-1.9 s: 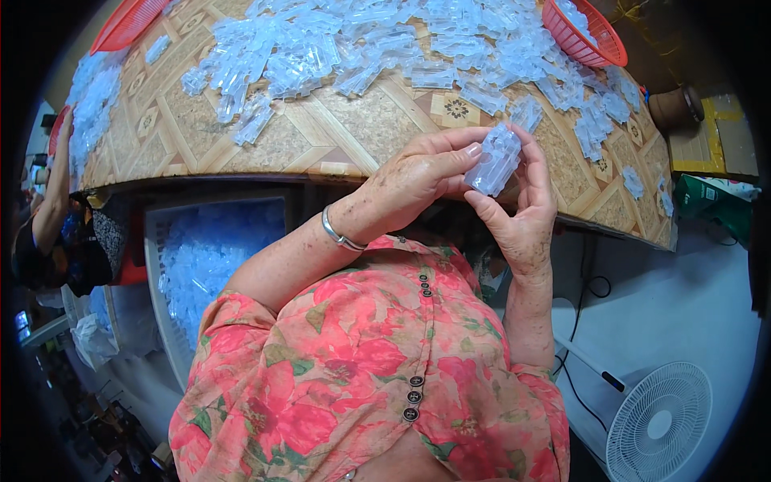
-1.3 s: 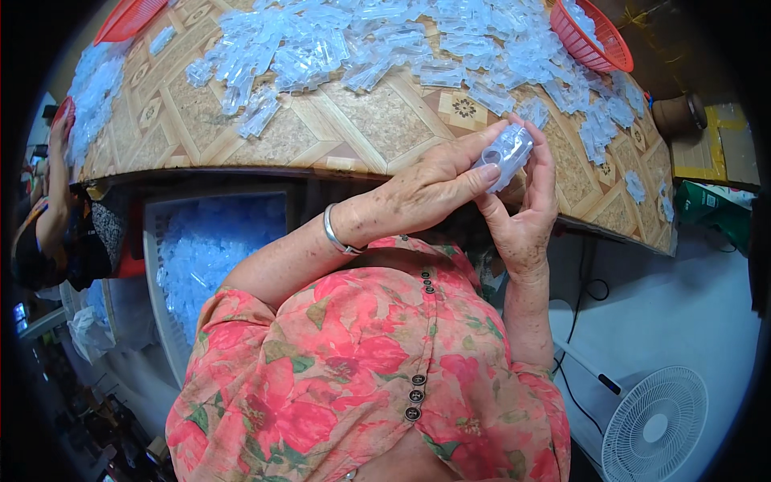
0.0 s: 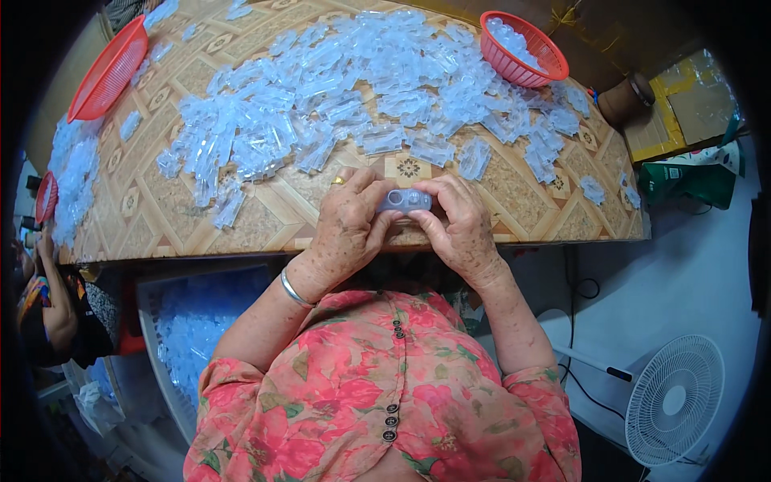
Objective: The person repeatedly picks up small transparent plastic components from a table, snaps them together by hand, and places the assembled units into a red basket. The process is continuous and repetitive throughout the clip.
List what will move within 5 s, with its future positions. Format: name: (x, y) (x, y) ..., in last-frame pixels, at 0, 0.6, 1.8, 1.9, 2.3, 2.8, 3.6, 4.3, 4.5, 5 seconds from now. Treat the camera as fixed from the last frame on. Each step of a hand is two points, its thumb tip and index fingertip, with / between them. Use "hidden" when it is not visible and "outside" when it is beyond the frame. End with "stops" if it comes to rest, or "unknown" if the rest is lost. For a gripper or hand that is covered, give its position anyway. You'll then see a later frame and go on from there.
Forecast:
clear plastic shell half: (405, 200) (365, 221) (398, 202) (399, 202) (397, 204) (395, 205) (404, 209) (397, 222) (275, 296) hidden
clear plastic shell half: (407, 201) (367, 223) (400, 204) (402, 204) (399, 206) (397, 207) (407, 210) (399, 224) (279, 297) hidden
small translucent plastic cap: hidden hidden (492, 198) (461, 194) (403, 195) hidden hidden hidden hidden hidden
left hand: (392, 215)/(395, 188) outside (398, 213)/(392, 176) (399, 214)/(396, 180) (401, 215)/(402, 183) (396, 211)/(387, 172) (409, 198)/(416, 177) (389, 214)/(392, 193) (286, 288)/(286, 271) (234, 222)/(207, 202)
right hand: (413, 217)/(421, 189) (503, 91)/(505, 85) (486, 204)/(490, 191) (461, 206)/(464, 189) (406, 203)/(405, 183) (422, 190)/(431, 165) (409, 191)/(416, 199) (425, 187)/(424, 177) (425, 194)/(421, 182) (426, 202)/(421, 192)

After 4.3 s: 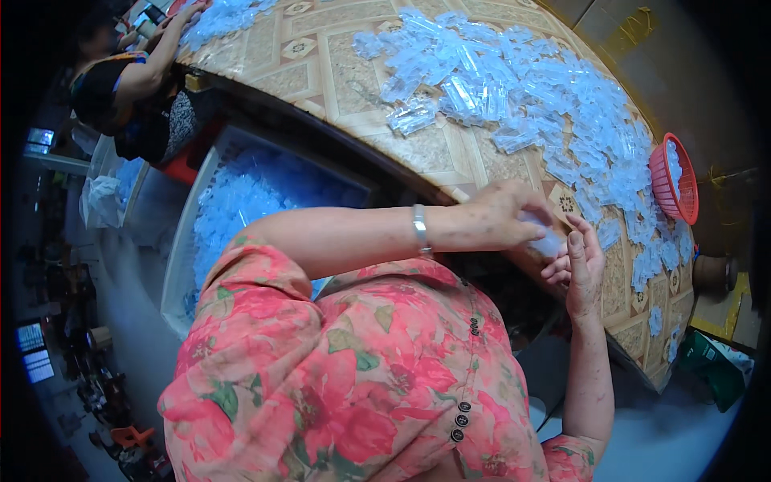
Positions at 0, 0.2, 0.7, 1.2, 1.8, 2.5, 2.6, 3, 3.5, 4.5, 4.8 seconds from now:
clear plastic shell half: (545, 239) (415, 219) hidden hidden hidden hidden hidden hidden hidden hidden hidden
clear plastic shell half: (546, 241) (417, 223) hidden hidden hidden hidden hidden hidden hidden hidden hidden
clear plastic shell half: (412, 117) (412, 117) (412, 114) (486, 162) (562, 222) (554, 199) (556, 202) (556, 201) (557, 201) (569, 216) (567, 211)
clear plastic shell half: hidden hidden hidden hidden (645, 273) (627, 245) (621, 261) (619, 278) (601, 260) (579, 223) (602, 239)
left hand: (532, 228)/(542, 214) (418, 221)/(422, 207) (401, 134)/(389, 99) (474, 171)/(480, 143) (548, 230)/(570, 196) (546, 216)/(557, 184) (547, 217)/(557, 185) (549, 218)/(558, 183) (551, 218)/(560, 184) (554, 209)/(570, 197) (556, 199)/(568, 193)
right hand: (569, 229)/(564, 221) (564, 234)/(560, 223) (560, 240)/(557, 230) (559, 245)/(559, 232) (577, 248)/(575, 236) (616, 258)/(628, 256) (608, 271)/(619, 271) (599, 292)/(608, 283) (580, 274)/(618, 255) (540, 234)/(597, 208) (589, 254)/(612, 231)

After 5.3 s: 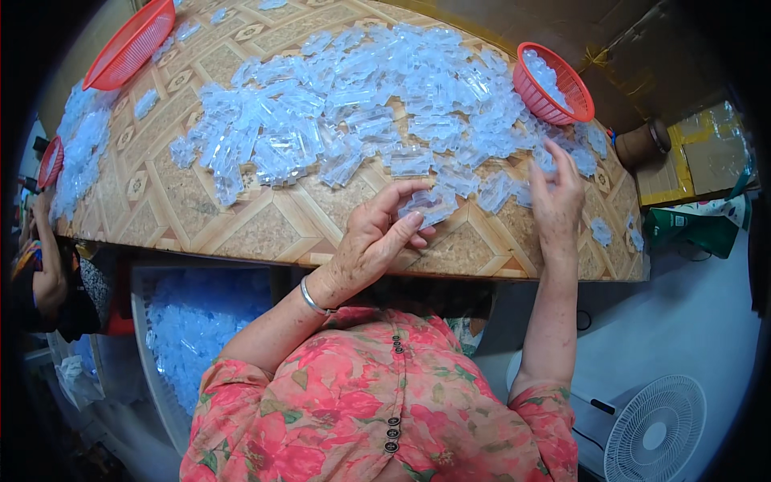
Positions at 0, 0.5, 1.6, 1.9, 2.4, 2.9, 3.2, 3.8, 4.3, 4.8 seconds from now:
clear plastic shell half: (428, 206) (429, 209) (426, 197) (432, 203) (433, 199) (434, 197) (433, 197) (440, 206) (440, 210) (444, 233)
clear plastic shell half: hidden (498, 97) (438, 199) (439, 204) (439, 200) (438, 199) (437, 198) (445, 207) (443, 212) (446, 235)
left hand: (416, 214)/(427, 184) (420, 221)/(427, 189) (419, 212)/(425, 175) (413, 203)/(424, 177) (416, 209)/(432, 167) (418, 210)/(433, 169) (417, 211)/(433, 173) (425, 225)/(441, 181) (431, 238)/(445, 196) (430, 243)/(446, 217)
right hand: (532, 162)/(545, 140) (485, 97)/(496, 92) (430, 236)/(446, 215) (425, 233)/(447, 207) (419, 232)/(460, 176) (420, 228)/(459, 174) (420, 227)/(457, 175) (427, 232)/(467, 180) (441, 234)/(465, 189) (445, 243)/(457, 222)

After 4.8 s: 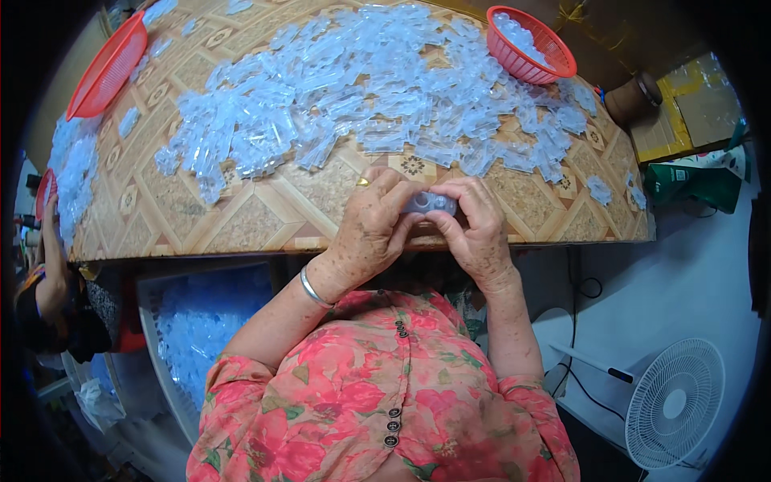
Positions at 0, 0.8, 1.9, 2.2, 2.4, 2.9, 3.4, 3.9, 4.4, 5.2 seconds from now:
clear plastic shell half: (429, 204) (429, 202) (429, 200) (424, 197) (425, 197) (424, 197) (430, 204) (434, 209) (318, 239) hidden
clear plastic shell half: (431, 205) (432, 204) (431, 202) (427, 199) (428, 198) (427, 199) (433, 205) (437, 210) (321, 238) hidden
small translucent plastic cap: hidden (517, 95) (443, 199) (421, 193) (422, 193) hidden hidden hidden hidden hidden
left hand: (415, 215)/(427, 186) (419, 218)/(425, 180) (423, 215)/(425, 184) (417, 210)/(421, 183) (417, 208)/(421, 182) (411, 203)/(406, 170) (430, 186)/(432, 185) (430, 197)/(433, 193) (300, 253)/(304, 236) (239, 197)/(228, 169)
right hand: (431, 214)/(441, 191) (519, 98)/(522, 98) (447, 208)/(447, 185) (427, 203)/(424, 183) (427, 202)/(427, 184) (443, 190)/(451, 167) (427, 180)/(432, 192) (428, 187)/(433, 196) (462, 178)/(448, 171) (465, 190)/(457, 179)

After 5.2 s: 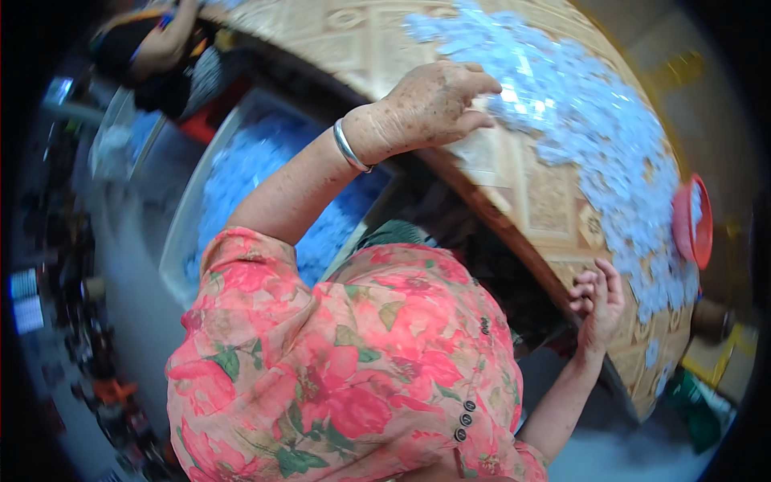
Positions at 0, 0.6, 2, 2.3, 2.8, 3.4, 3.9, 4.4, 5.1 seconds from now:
clear plastic shell half: hidden (517, 94) (585, 233) (590, 237) (585, 228) (587, 225) (587, 228) (589, 217) (588, 208)
left hand: (483, 118)/(494, 92) (526, 117)/(535, 77) (579, 239)/(589, 218) (587, 238)/(594, 223) (580, 231)/(587, 214) (581, 233)/(593, 209) (579, 237)/(594, 214) (580, 226)/(591, 199) (580, 226)/(589, 191)
right hand: (599, 273)/(596, 260) (591, 277)/(593, 264) (591, 255)/(615, 245) (607, 275)/(624, 269) (604, 280)/(617, 278) (598, 281)/(619, 275) (601, 280)/(641, 275) (622, 197)/(634, 179) (590, 116)/(601, 101)

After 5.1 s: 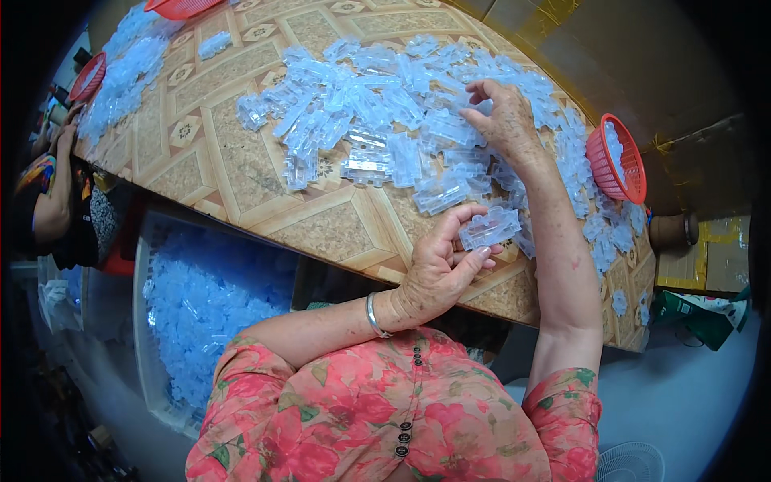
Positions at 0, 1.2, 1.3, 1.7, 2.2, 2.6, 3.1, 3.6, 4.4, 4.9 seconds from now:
clear plastic shell half: (489, 228) (490, 225) (488, 224) (489, 227) (491, 225) (490, 224) (493, 228) (505, 238) (519, 257) (529, 277)
clear plastic shell half: hidden (535, 146) (537, 174) (533, 265) (508, 274) (520, 256) (514, 242) (515, 242) (527, 268) (532, 280)
left hand: (486, 251)/(484, 208) (484, 243)/(487, 205) (485, 242)/(486, 205) (486, 245)/(487, 207) (492, 253)/(492, 206) (491, 253)/(487, 205) (496, 255)/(492, 205) (492, 245)/(501, 217) (506, 265)/(522, 229) (517, 293)/(538, 250)
right hand: (465, 112)/(472, 88) (529, 151)/(534, 132) (540, 182)/(544, 162) (550, 264)/(546, 242) (534, 275)/(524, 249) (525, 285)/(549, 234) (485, 266)/(537, 222) (489, 264)/(537, 219) (496, 278)/(558, 237) (495, 294)/(554, 252)

